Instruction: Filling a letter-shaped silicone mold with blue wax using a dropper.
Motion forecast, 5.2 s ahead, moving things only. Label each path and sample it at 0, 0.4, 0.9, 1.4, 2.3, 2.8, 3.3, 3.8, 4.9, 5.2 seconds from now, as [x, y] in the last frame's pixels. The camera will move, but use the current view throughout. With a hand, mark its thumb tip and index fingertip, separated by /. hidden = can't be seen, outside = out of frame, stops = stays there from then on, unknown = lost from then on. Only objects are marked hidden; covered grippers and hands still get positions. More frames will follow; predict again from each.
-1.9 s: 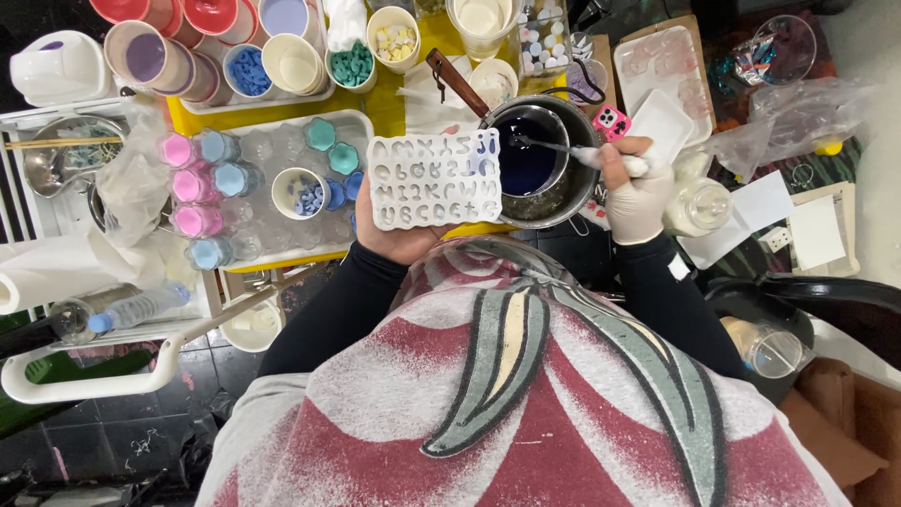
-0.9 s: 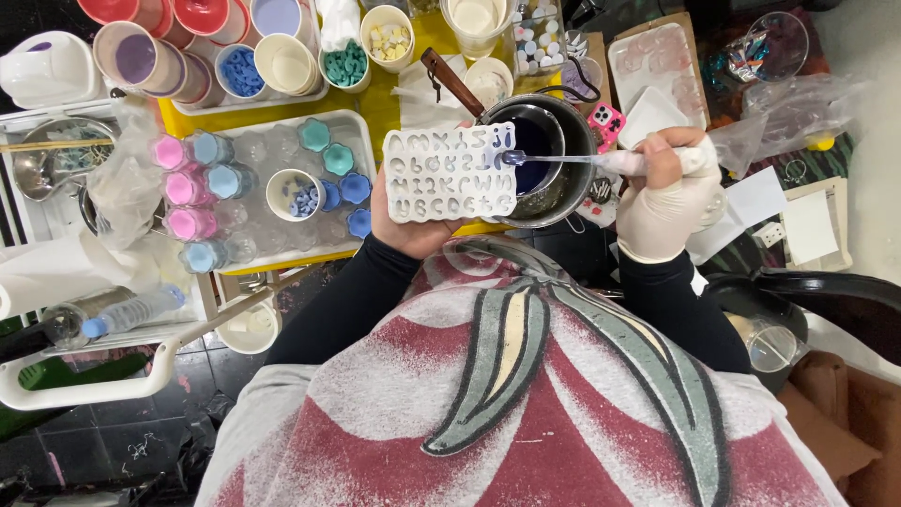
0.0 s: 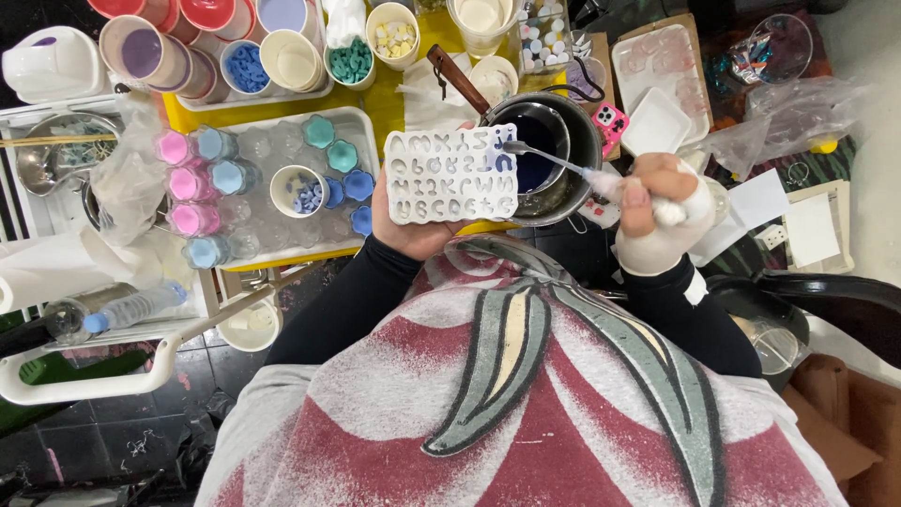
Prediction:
white silicone alphabet mold: [450, 175] [453, 176] [452, 174] [446, 172] [431, 171] [442, 167] stops
small metal spoon with white wrapped handle: [594, 177] [584, 168] [580, 170] [629, 160] [605, 155] [572, 182] [567, 205] [597, 164] [576, 178] [571, 198]
left hand: [396, 141]/[465, 125] [402, 141]/[470, 126] [400, 142]/[468, 125] [391, 140]/[463, 125] [372, 143]/[444, 125] [384, 136]/[454, 119] stops
right hand: [631, 185]/[637, 193] [636, 164]/[629, 169] [626, 167]/[625, 169] [683, 154]/[681, 158] [651, 140]/[649, 146] [613, 172]/[612, 180] [589, 210]/[604, 221] [624, 160]/[627, 165] [622, 166]/[619, 174] [600, 199]/[610, 211]

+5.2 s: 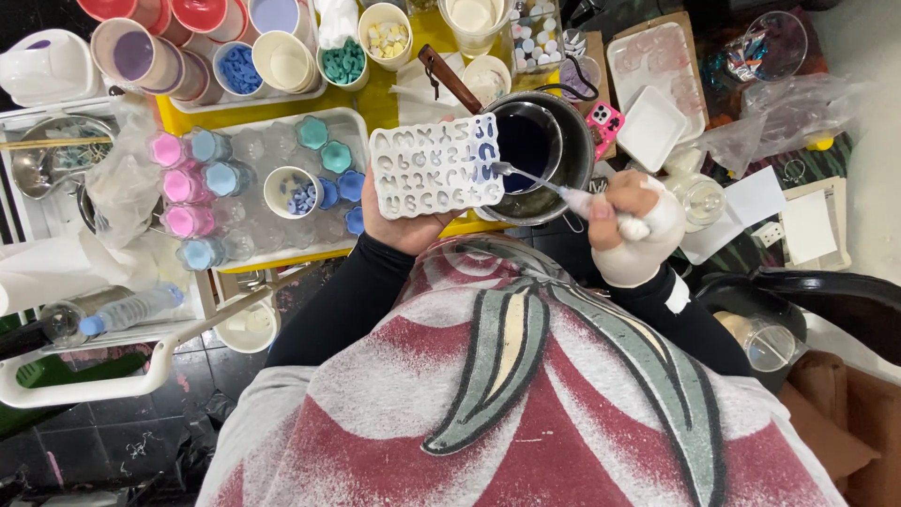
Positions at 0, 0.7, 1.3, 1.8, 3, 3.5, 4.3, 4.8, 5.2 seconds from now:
small metal spoon with white wrapped handle: [569, 196] [576, 157] [601, 157] [580, 190] [580, 156] [600, 165] [625, 175] [580, 156] [607, 146]
right hand: [598, 197]/[608, 209] [597, 149]/[600, 154] [652, 144]/[649, 148] [624, 182]/[625, 185] [620, 141]/[617, 146] [658, 152]/[654, 154] [673, 181]/[678, 180] [606, 145]/[606, 149] [659, 133]/[658, 137]

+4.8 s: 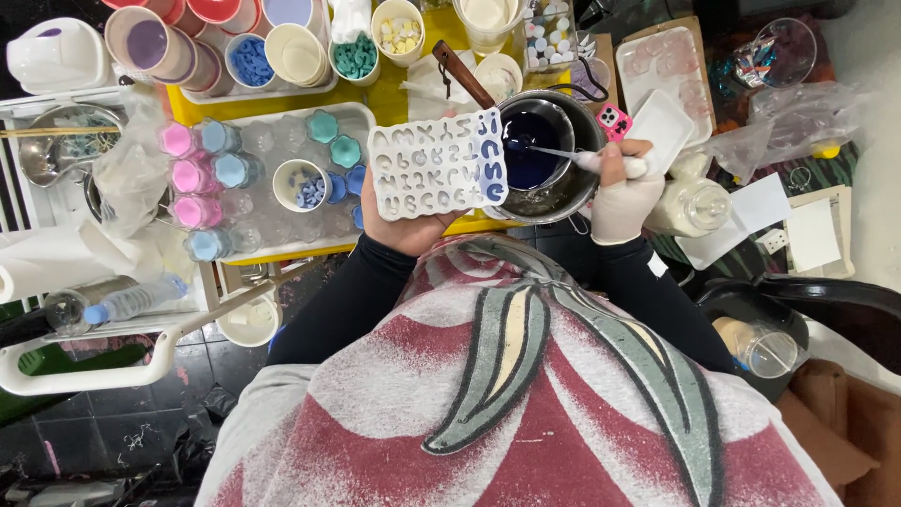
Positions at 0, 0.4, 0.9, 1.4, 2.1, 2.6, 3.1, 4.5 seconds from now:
small metal spoon with white wrapped handle: [586, 158] [614, 149] [586, 186] [569, 220] [585, 154] [610, 153] [565, 196] [608, 155]
left hand: [380, 138]/[444, 112] [381, 139]/[443, 112] [396, 133]/[465, 113] [394, 130]/[465, 110] [382, 143]/[447, 120] [391, 141]/[458, 122] [396, 138]/[462, 117] [386, 142]/[453, 125]
right hand: [613, 147]/[612, 152] [666, 137]/[665, 141] [638, 170]/[636, 178] [598, 226]/[604, 237] [613, 140]/[611, 146] [664, 139]/[662, 144] [605, 195]/[610, 205] [664, 142]/[663, 147]

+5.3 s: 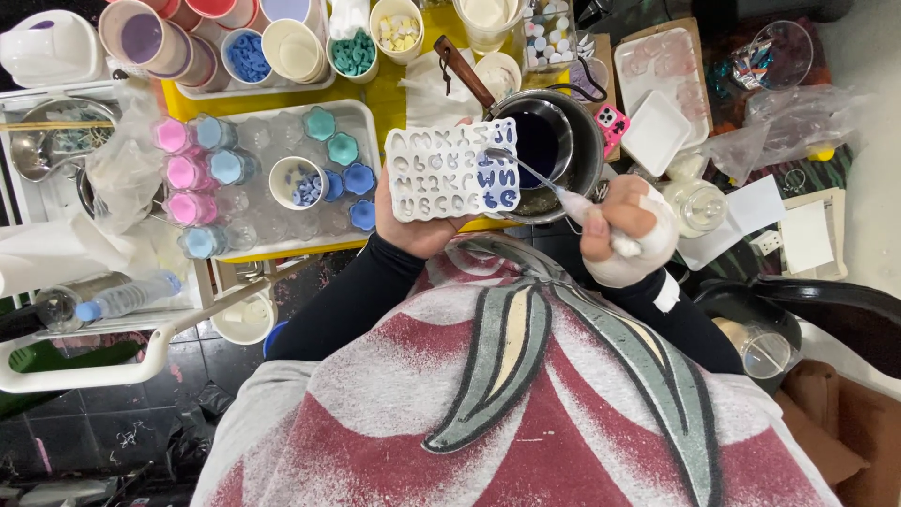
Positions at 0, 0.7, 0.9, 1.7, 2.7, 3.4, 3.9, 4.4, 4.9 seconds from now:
small metal spoon with white wrapped handle: [563, 199] [574, 179] [581, 192] [582, 209] [582, 192] [595, 180] [582, 154] [582, 145] [600, 140]
left hand: [397, 139]/[466, 121] [401, 139]/[471, 123] [401, 139]/[470, 123] [392, 132]/[461, 113] [395, 137]/[470, 121] [399, 141]/[473, 127] [404, 139]/[484, 132] [394, 147]/[467, 131] [392, 149]/[460, 130]
right hand: [588, 206]/[603, 220] [606, 187]/[617, 193] [619, 201]/[628, 202] [615, 231]/[618, 219] [621, 208]/[622, 201] [637, 197]/[637, 188] [628, 171]/[626, 162] [604, 139]/[607, 143] [647, 124]/[644, 132]

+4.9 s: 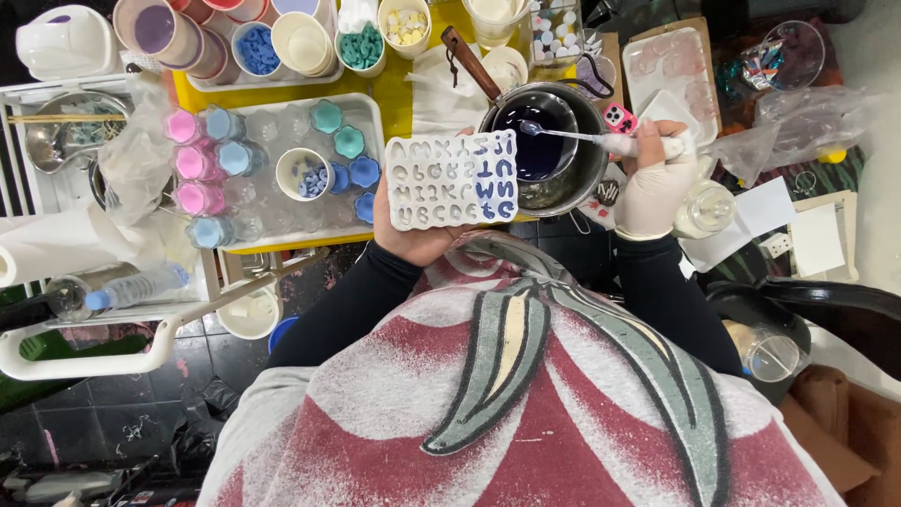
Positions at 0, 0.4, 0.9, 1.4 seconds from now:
white silicone alphabet mold: [450, 180] [467, 177] [469, 179] [460, 180]
small metal spoon with white wrapped handle: [602, 139] [614, 152] [584, 172] [582, 179]
left hand: [393, 148]/[462, 129] [414, 140]/[487, 131] [407, 145]/[479, 132] [404, 143]/[479, 132]
right hand: [650, 124]/[647, 132] [678, 138]/[670, 143] [620, 176]/[624, 185] [609, 189]/[622, 210]

